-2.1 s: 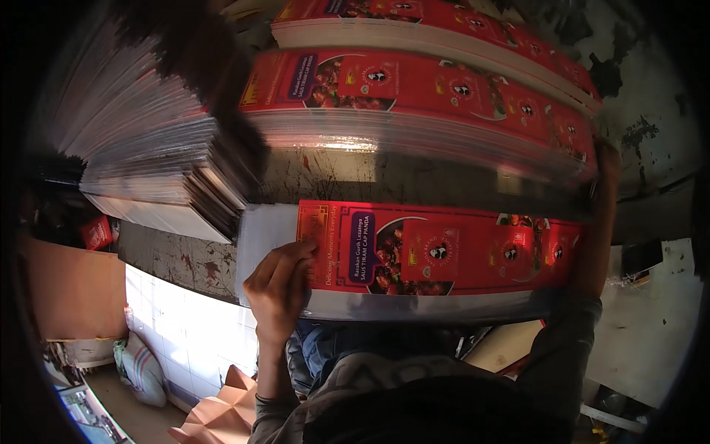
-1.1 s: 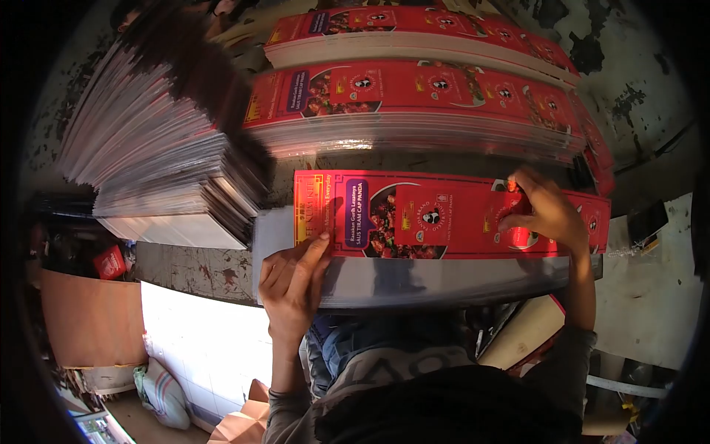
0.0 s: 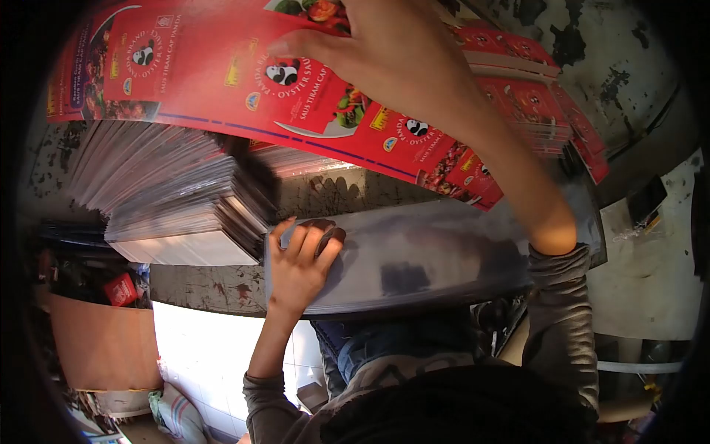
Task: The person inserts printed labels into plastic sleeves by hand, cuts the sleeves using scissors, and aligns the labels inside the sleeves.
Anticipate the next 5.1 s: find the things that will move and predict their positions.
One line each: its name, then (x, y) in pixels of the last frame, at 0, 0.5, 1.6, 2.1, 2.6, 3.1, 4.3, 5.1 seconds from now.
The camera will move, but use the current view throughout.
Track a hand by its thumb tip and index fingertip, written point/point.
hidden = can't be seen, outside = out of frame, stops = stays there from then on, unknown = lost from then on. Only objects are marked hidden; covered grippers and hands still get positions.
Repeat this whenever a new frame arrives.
red printed sauce label: (222, 69) (235, 100) (431, 178) (440, 176) (436, 171) (430, 158) (444, 180) (435, 160)
clear plastic sleeve: (433, 253) (427, 253) (383, 243) (385, 246) (386, 246) (397, 247) (385, 256) (435, 245)
left hand: (330, 245)/(336, 237) (322, 229)/(308, 231) (293, 228)/(271, 216) (284, 227)/(294, 234) (281, 224)/(296, 237) (291, 229)/(300, 248) (276, 224)/(295, 243) (283, 224)/(298, 240)
right hand: (283, 41)/(328, 35) (284, 91)/(316, 75) (459, 162)/(485, 152) (470, 167)/(499, 154) (468, 161)/(499, 144) (460, 145)/(486, 124) (476, 172)/(508, 149) (465, 148)/(489, 133)

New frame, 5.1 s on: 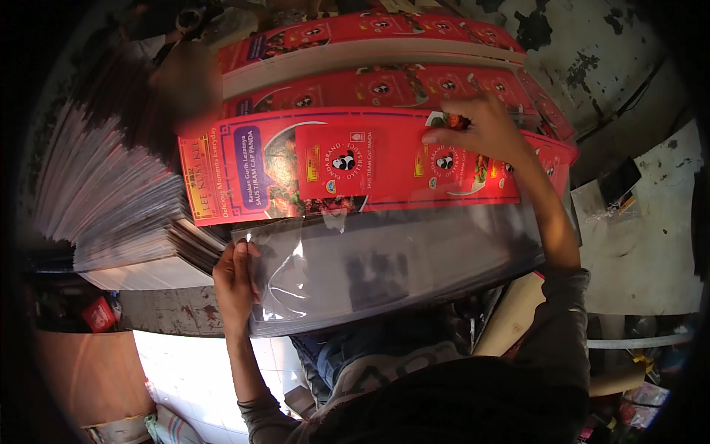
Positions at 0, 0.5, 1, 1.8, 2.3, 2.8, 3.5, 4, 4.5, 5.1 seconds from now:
red printed sauce label: (394, 160) (402, 169) (404, 171) (395, 205) (398, 205) (393, 207) (395, 223) (398, 230) (400, 242) (397, 249)
clear plastic sleeve: (399, 255) (364, 261) (362, 263) (385, 265) (403, 257) (397, 256) (397, 256) (400, 255) (399, 252) (395, 257)
left hand: (238, 242)/(256, 257) (230, 243)/(251, 253) (228, 241)/(253, 244) (230, 246)/(232, 234) (297, 243)/(275, 196) (291, 239)/(273, 194) (290, 239)/(271, 202) (284, 239)/(275, 209) (291, 244)/(269, 224) (288, 251)/(269, 231)
right hand: (426, 145)/(452, 126) (432, 158)/(453, 135) (435, 161)/(459, 136) (438, 193)/(439, 163) (502, 204)/(515, 160) (499, 192)/(512, 155) (502, 190)/(516, 165) (506, 193)/(520, 173) (504, 193)/(523, 174) (504, 193)/(527, 185)

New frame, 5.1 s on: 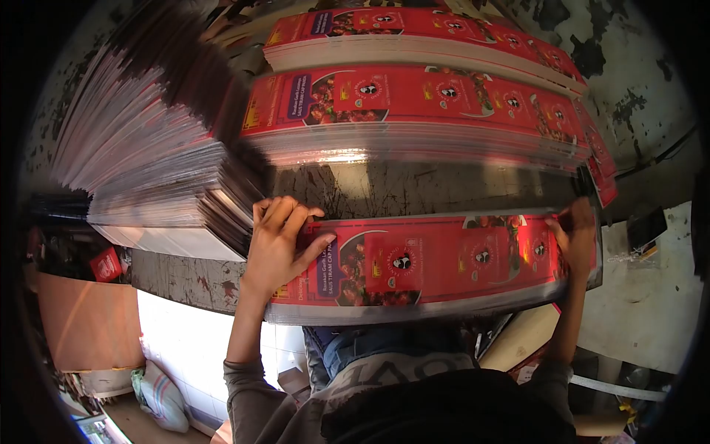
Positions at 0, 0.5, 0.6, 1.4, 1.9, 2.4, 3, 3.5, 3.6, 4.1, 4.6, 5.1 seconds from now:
red printed sauce label: (439, 259) (443, 252) (443, 239) (441, 240) (438, 247) (443, 251) (444, 249) (462, 228) (462, 168) (414, 92) stops
clear plastic sleeve: (436, 266) (441, 259) (441, 245) (439, 244) (436, 246) (441, 249) (441, 246) (460, 224) (460, 165) (414, 92) stops
left hand: (328, 241)/(311, 217) (334, 252)/(327, 215) (333, 234)/(326, 199) (323, 210)/(311, 204) (320, 209)/(307, 204) (315, 215)/(302, 210) (316, 211)/(301, 204) (285, 207)/(280, 201) (258, 147)/(258, 130) (344, 154)/(342, 106) (335, 151)/(333, 104) unknown
right hand: (546, 221)/(567, 218) (549, 223)/(569, 217) (551, 208)/(567, 206) (553, 199)/(564, 199) (553, 197)/(564, 199) (559, 191)/(570, 201) (560, 195)/(572, 204) (593, 179)/(601, 194) (602, 143)/(605, 154) (473, 134)/(486, 103) (451, 47)/(462, 25) (467, 46)/(480, 37)

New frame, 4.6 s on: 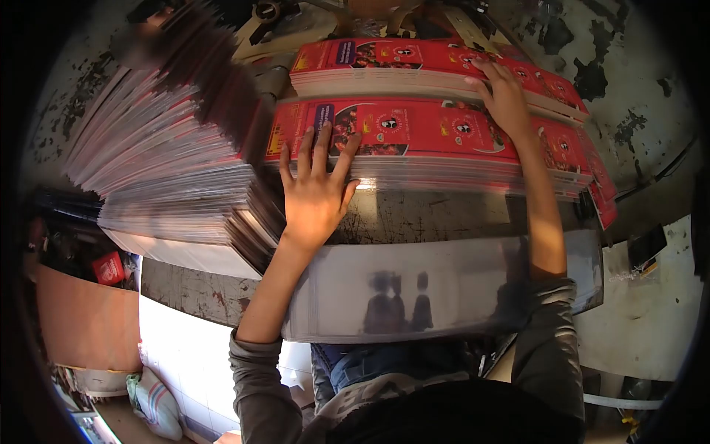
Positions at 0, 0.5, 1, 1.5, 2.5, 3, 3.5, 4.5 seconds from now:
red printed sauce label: (435, 53) (432, 56) (449, 79) (492, 57) (482, 194) (484, 190) (467, 183) (472, 178)
right hand: (466, 81)/(476, 60) (481, 82)/(493, 73) (493, 125)/(502, 72) (577, 97)/(549, 52) (515, 194)/(510, 171) (519, 197)/(505, 168) (512, 208)/(487, 182) (513, 199)/(527, 188)

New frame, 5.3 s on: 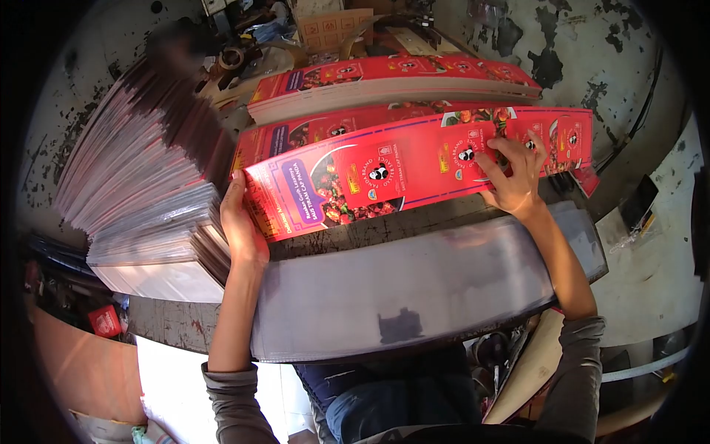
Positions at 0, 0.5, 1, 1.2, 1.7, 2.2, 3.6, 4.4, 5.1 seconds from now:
red printed sauce label: (422, 162) (416, 164) (413, 163) (413, 162) (417, 165) (419, 168) (469, 162) (40, 157) (413, 200)
left hand: (235, 174)/(252, 168) (227, 172)/(245, 172) (225, 179)/(243, 164) (213, 181)/(240, 165) (229, 178)/(247, 170) (235, 179)/(250, 173) (323, 296)/(304, 282) (328, 299)/(321, 294) (312, 285)/(296, 280)
right hand: (480, 173)/(483, 155) (472, 178)/(476, 157) (477, 180)/(469, 150) (475, 180)/(467, 149) (480, 177)/(467, 164) (475, 190)/(471, 165) (495, 220)/(508, 136) (71, 156)/(118, 95) (443, 201)/(459, 171)

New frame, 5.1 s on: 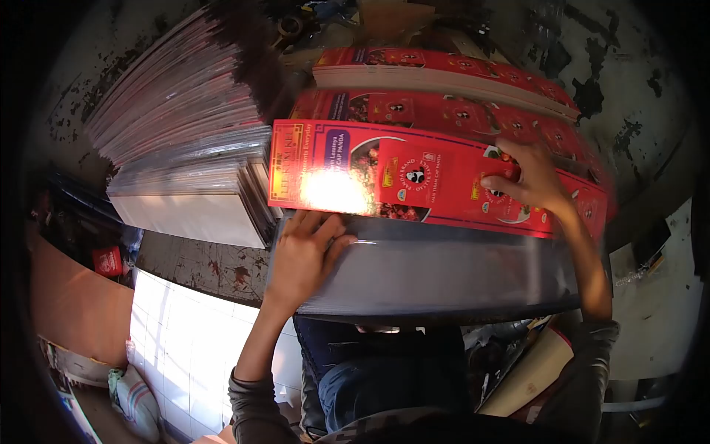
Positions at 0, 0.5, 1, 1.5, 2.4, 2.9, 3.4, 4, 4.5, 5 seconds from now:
red printed sauce label: (457, 180) (477, 185) (483, 185) (479, 188) (488, 172) (491, 172) (471, 184) (490, 178) (482, 178) (483, 174)
clear plastic sleeve: (444, 266) (437, 262) (425, 271) (425, 269) (436, 250) (437, 250) (433, 255) (433, 255) (425, 257) (430, 252)
left hand: (350, 239)/(336, 232) (329, 192)/(308, 168) (328, 193)/(309, 159) (324, 185)/(310, 160) (324, 187)/(323, 170) (324, 187)/(338, 183) (327, 186)/(340, 183) (322, 183)/(339, 183) (320, 183)/(334, 186) (316, 181)/(327, 188)
right hand: (485, 186)/(501, 163) (503, 186)/(523, 169) (505, 182)/(536, 170) (502, 184)/(528, 172) (509, 170)/(530, 157) (514, 173)/(532, 158) (461, 154)/(485, 159) (479, 151)/(490, 136) (475, 144)/(494, 145) (472, 135)/(493, 141)

